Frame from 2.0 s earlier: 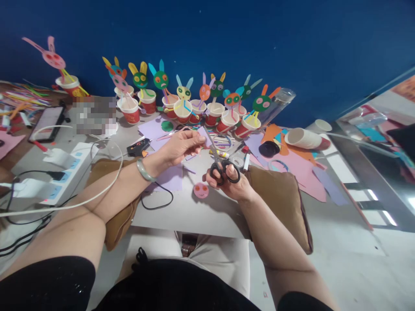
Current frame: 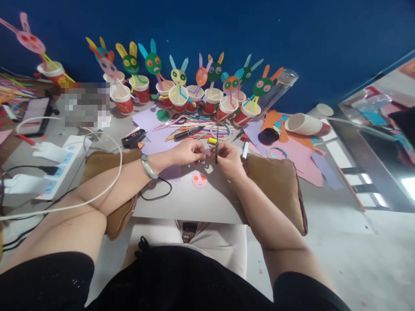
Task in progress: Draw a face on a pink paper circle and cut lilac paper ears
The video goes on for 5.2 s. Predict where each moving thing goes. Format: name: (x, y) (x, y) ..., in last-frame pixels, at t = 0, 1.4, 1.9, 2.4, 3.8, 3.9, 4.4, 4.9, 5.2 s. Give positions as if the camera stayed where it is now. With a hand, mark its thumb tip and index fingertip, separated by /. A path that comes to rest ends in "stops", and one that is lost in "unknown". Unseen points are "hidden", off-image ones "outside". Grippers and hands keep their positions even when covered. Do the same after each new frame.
black-handled scissors: (217, 147) (222, 142) (228, 140) (226, 141) (224, 142) (222, 142) (226, 144) (218, 147) (211, 151)
small lilac paper piece: (207, 152) (212, 150) (211, 152) (210, 142) (206, 136) (208, 138) (211, 144) (206, 134) (204, 132)
left hand: (206, 159)/(203, 159) (215, 157)/(208, 156) (213, 159)/(205, 159) (212, 146)/(204, 148) (209, 139)/(201, 144) (209, 141)/(203, 146) (212, 146)/(205, 149) (208, 139)/(201, 142) (206, 136)/(198, 139)
right hand: (205, 154)/(217, 153) (209, 152)/(222, 150) (211, 149)/(225, 150) (211, 148)/(222, 150) (210, 149)/(207, 154) (208, 150)/(207, 153) (206, 152)/(210, 156) (203, 155)/(211, 157) (201, 162)/(205, 163)

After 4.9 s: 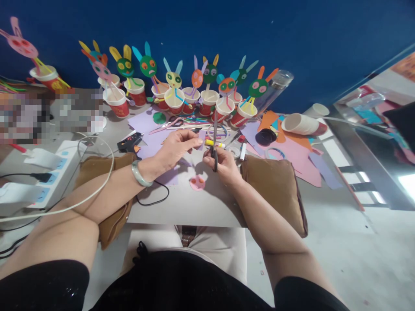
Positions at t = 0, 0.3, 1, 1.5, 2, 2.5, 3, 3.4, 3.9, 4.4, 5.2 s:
black-handled scissors: (215, 149) (208, 154) (204, 156) (204, 156) (204, 156) (205, 155) (208, 155) (209, 155) (210, 154) (226, 150) (219, 168)
small lilac paper piece: (202, 136) (200, 134) (199, 135) (199, 135) (200, 137) (199, 136) (199, 138) (199, 138) (198, 138) (209, 173) (206, 187)
left hand: (204, 142)/(197, 145) (202, 139)/(194, 142) (203, 140)/(193, 144) (203, 141)/(196, 145) (202, 141)/(196, 146) (202, 141)/(195, 145) (203, 140)/(194, 144) (202, 140)/(193, 145) (202, 140)/(193, 144) (215, 172)/(203, 174) (213, 189)/(207, 190)
right hand: (199, 158)/(208, 160) (197, 165)/(202, 165) (197, 166)/(199, 168) (195, 166)/(199, 168) (197, 164)/(200, 169) (197, 163)/(202, 168) (200, 164)/(205, 168) (203, 164)/(210, 169) (206, 162)/(214, 169) (214, 164)/(208, 160) (215, 186)/(213, 181)

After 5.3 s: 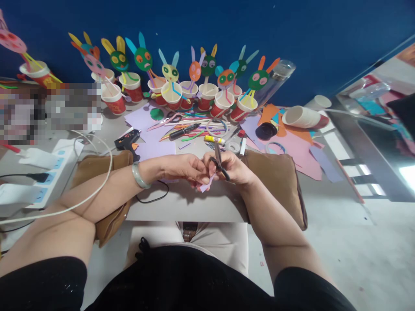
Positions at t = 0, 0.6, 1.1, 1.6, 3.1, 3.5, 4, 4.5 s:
black-handled scissors: (219, 162) (213, 147) (212, 148) (204, 152) (206, 151) (209, 151) (208, 150) (224, 136)
small lilac paper piece: (206, 183) (206, 156) (201, 139) (200, 134) stops
left hand: (213, 184)/(207, 185) (205, 160)/(203, 159) (202, 142)/(196, 145) (201, 140)/(195, 144) (202, 137)/(194, 141) (202, 138)/(194, 141) (201, 137)/(193, 141) (197, 136)/(191, 139)
right hand: (212, 180)/(212, 175) (202, 156)/(209, 156) (205, 158)/(203, 156) (197, 164)/(199, 163) (201, 159)/(207, 165) (204, 159)/(212, 164) (202, 156)/(211, 165) (212, 140)/(212, 151)

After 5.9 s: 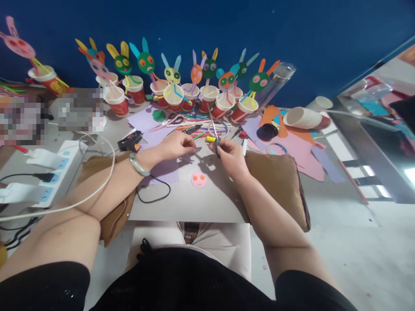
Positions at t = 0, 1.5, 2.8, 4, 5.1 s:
black-handled scissors: (217, 141) (227, 141) (220, 146) (221, 142) (224, 144)
small lilac paper piece: (196, 149) (199, 153) (209, 154) stops
left hand: (197, 152)/(194, 153) (198, 156)/(195, 152) (211, 158)/(205, 158) (212, 157)/(208, 156) (213, 155)/(205, 155)
right hand: (207, 144)/(211, 149) (213, 142)/(217, 146) (207, 149)/(216, 153) (208, 151)/(211, 150) (210, 152)/(212, 149)

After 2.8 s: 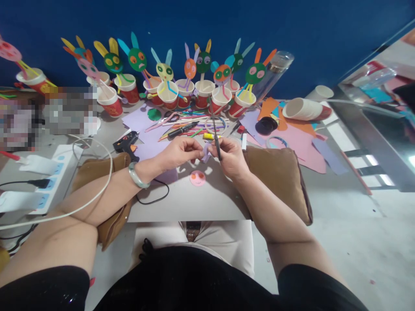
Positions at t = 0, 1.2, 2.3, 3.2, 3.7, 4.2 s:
black-handled scissors: (217, 143) (218, 138) (220, 141) (221, 135) (212, 143) (215, 142)
small lilac paper piece: (206, 152) (205, 152) (205, 150) (204, 149) (201, 146) (205, 142)
left hand: (208, 156)/(202, 156) (209, 155)/(206, 154) (210, 153)/(202, 153) (196, 146)/(200, 146) (205, 147)/(194, 140) (208, 147)/(203, 145)

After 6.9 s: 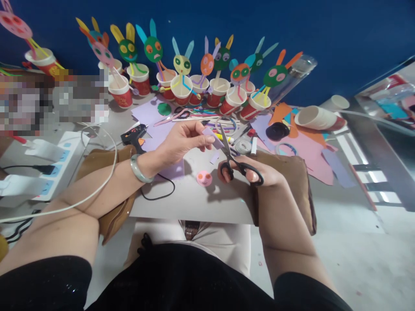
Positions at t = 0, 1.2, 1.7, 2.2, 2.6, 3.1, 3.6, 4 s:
black-handled scissors: (231, 161) (227, 153) (226, 152) (243, 139) (233, 141) (238, 142) (234, 141) (231, 142)
small lilac paper piece: (209, 134) (205, 129) (206, 130) (208, 134) (212, 145) (216, 151) stops
left hand: (221, 137)/(203, 138) (213, 129)/(186, 123) (213, 132)/(187, 125) (216, 138)/(203, 126) (218, 150)/(211, 139) (223, 156)/(214, 149) (216, 160)/(211, 158) (215, 159)/(211, 156)
right hand: (252, 176)/(230, 182) (241, 155)/(232, 176) (239, 154)/(231, 175) (226, 151)/(225, 158) (211, 152)/(216, 154) (215, 148)/(221, 152) (212, 152)/(218, 153) (210, 153)/(217, 152)

